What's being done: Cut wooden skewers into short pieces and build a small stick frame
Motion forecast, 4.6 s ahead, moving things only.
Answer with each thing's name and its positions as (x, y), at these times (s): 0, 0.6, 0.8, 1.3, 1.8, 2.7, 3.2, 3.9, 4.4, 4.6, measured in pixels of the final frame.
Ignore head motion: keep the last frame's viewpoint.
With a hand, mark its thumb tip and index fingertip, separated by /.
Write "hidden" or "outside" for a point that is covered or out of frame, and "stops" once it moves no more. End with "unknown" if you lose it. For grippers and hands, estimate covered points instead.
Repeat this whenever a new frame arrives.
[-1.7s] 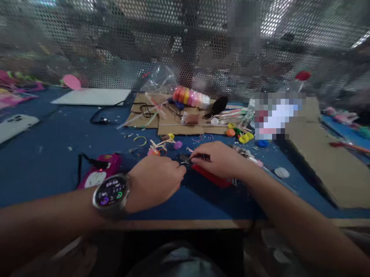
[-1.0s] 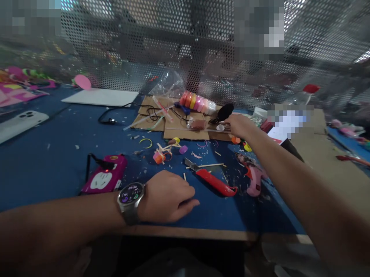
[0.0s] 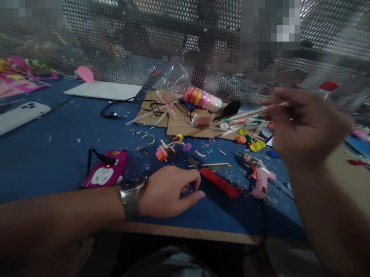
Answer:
pair of wooden chopsticks: (257, 112) (227, 156) (226, 152) (233, 156) (302, 140) (258, 129) (219, 134) (211, 138) stops
clear and green plastic wrapper: (249, 115) (223, 167) (218, 170) (208, 184) (236, 199) (234, 116) (229, 124) (207, 137) (245, 98) hidden
left hand: (204, 196)/(193, 193) (205, 194)/(185, 203) (205, 193)/(186, 205) (206, 196)/(196, 212) (200, 231)/(179, 227) (204, 194)/(181, 205) (205, 201)/(183, 208) (207, 205)/(187, 213) (206, 208)/(186, 215) (204, 203)/(190, 209)
right hand: (270, 103)/(272, 87) (248, 131)/(247, 126) (236, 141)/(231, 143) (225, 178)/(203, 166) (338, 100)/(294, 124) (244, 108)/(244, 114) (226, 122)/(225, 125) (209, 149)/(201, 148) (235, 114)/(237, 100) (226, 131)/(223, 122)

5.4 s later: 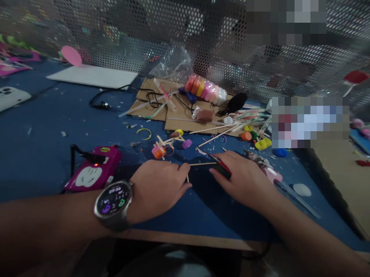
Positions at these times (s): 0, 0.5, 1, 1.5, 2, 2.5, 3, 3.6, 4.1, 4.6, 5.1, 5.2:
red utility knife: (221, 165) (220, 167) (219, 171) (225, 183) (224, 182) (225, 180) (219, 181) (216, 185) (215, 187) (215, 183) (219, 184) (220, 186)
single wooden skewer: (202, 164) (200, 169) (198, 172) (207, 183) (184, 182) (189, 167) (195, 166) hidden hidden (192, 167) (193, 163) (194, 163)
left hand: (187, 183)/(181, 175) (185, 179)/(179, 176) (186, 178)/(181, 174) (205, 182)/(211, 185) (197, 164)/(196, 178) (198, 168)/(198, 180) (202, 169)/(199, 182) (200, 169)/(188, 187) (200, 171)/(187, 190) (201, 169)/(190, 188) (201, 164)/(199, 179) (202, 166)/(195, 182)
right hand: (212, 168)/(210, 159) (213, 167)/(219, 174) (212, 170)/(212, 174) (207, 187)/(212, 189) (216, 169)/(215, 190) (212, 188)/(202, 169) (204, 194)/(202, 170) (205, 191)/(205, 183) (206, 193)/(205, 189) (204, 187)/(204, 182) (213, 192)/(205, 184) (213, 195)/(210, 196)

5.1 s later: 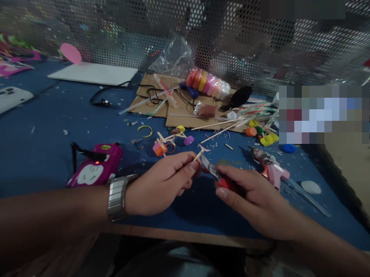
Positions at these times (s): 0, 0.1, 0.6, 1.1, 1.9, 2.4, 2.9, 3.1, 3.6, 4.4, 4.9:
red utility knife: (223, 182) (223, 184) (221, 188) (220, 188) (220, 188) (219, 188) (220, 188) (219, 187) (222, 187) (231, 181) (229, 180)
single wooden skewer: (195, 160) (196, 160) (198, 166) (197, 165) (197, 166) (197, 166) (198, 166) (197, 166) (198, 165) (83, 185) (148, 160)
left hand: (204, 161)/(201, 176) (204, 163)/(197, 180) (206, 174)/(194, 188) (208, 172)/(192, 188) (208, 172)/(190, 188) (208, 172)/(190, 187) (210, 171)/(191, 188) (209, 171)/(190, 187) (208, 169)/(192, 189) (135, 145)/(138, 146) (142, 140)/(148, 130)
right hand: (215, 190)/(207, 182) (216, 192)/(212, 194) (211, 200)/(209, 200) (211, 198)/(214, 206) (210, 199)/(210, 204) (210, 200)/(204, 201) (209, 201)/(203, 197) (210, 198)/(204, 195) (213, 198)/(206, 195) (220, 180)/(204, 170) (219, 177)/(205, 169)

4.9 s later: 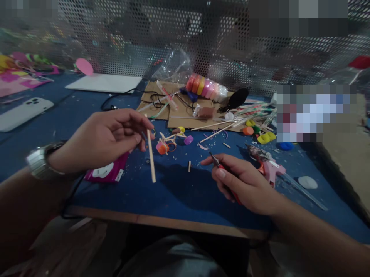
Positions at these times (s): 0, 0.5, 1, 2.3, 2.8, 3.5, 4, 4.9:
red utility knife: (223, 172) (223, 171) (222, 172) (222, 172) (221, 172) (221, 172) (231, 181) (227, 173)
single wooden skewer: (151, 155) (145, 111) (150, 113) (158, 119) (160, 117) (160, 118) (157, 144) (200, 206)
left hand: (146, 138)/(151, 130) (155, 129)/(153, 131) (158, 130)/(157, 130) (162, 133)/(163, 132) (163, 133)/(163, 132) (162, 132)/(161, 131) (189, 153)/(185, 147) (208, 184)/(207, 181)
right hand: (213, 169)/(202, 164) (212, 169)/(201, 165) (211, 169)/(201, 165) (209, 169)/(201, 166) (209, 170)/(201, 167) (211, 171)/(201, 167) (224, 170)/(203, 160) (206, 186)/(220, 180)

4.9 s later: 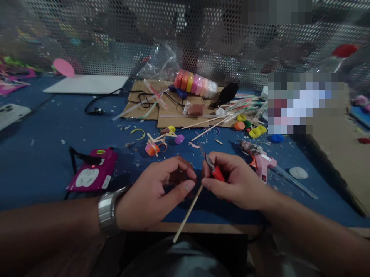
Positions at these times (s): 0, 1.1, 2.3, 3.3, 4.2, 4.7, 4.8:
red utility knife: (217, 172) (202, 177) stops
single wooden skewer: (190, 209) (179, 161) (183, 165) (181, 168) (180, 161) (180, 166) (178, 166)
left hand: (198, 185)/(197, 182) (185, 163)/(183, 168) (191, 166)/(187, 169) (191, 170)/(191, 163) (188, 162)/(186, 157) (192, 168)/(190, 160) (191, 167)/(187, 158)
right hand: (196, 188)/(211, 181) (194, 182)/(193, 171) (196, 185)/(193, 175) (192, 183)/(191, 177) stops

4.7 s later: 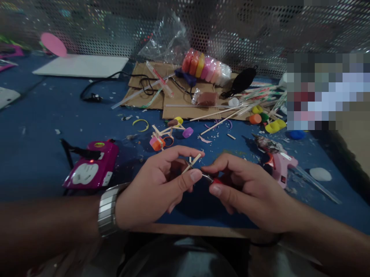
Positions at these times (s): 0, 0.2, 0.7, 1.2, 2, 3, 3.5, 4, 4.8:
red utility knife: (217, 182) (218, 181) (219, 182) (218, 182) (221, 191) (217, 188) (209, 185) stops
single wooden skewer: (191, 165) (189, 164) (191, 159) (193, 161) (198, 179) (209, 178) (202, 179) stops
left hand: (208, 169)/(202, 157) (206, 167)/(199, 154) (202, 164)/(197, 155) (204, 163)/(203, 158) (192, 184)/(204, 161) (198, 206)/(199, 191) (188, 200)/(195, 188) (196, 203)/(196, 188) (191, 192)/(194, 190)
right hand: (208, 188)/(204, 180) (210, 188)/(204, 179) (209, 188)/(205, 181) (209, 190)/(206, 181) (222, 193)/(214, 195) (226, 196)/(214, 186) (223, 203)/(206, 178) (229, 211)/(210, 182) (222, 211)/(208, 180)

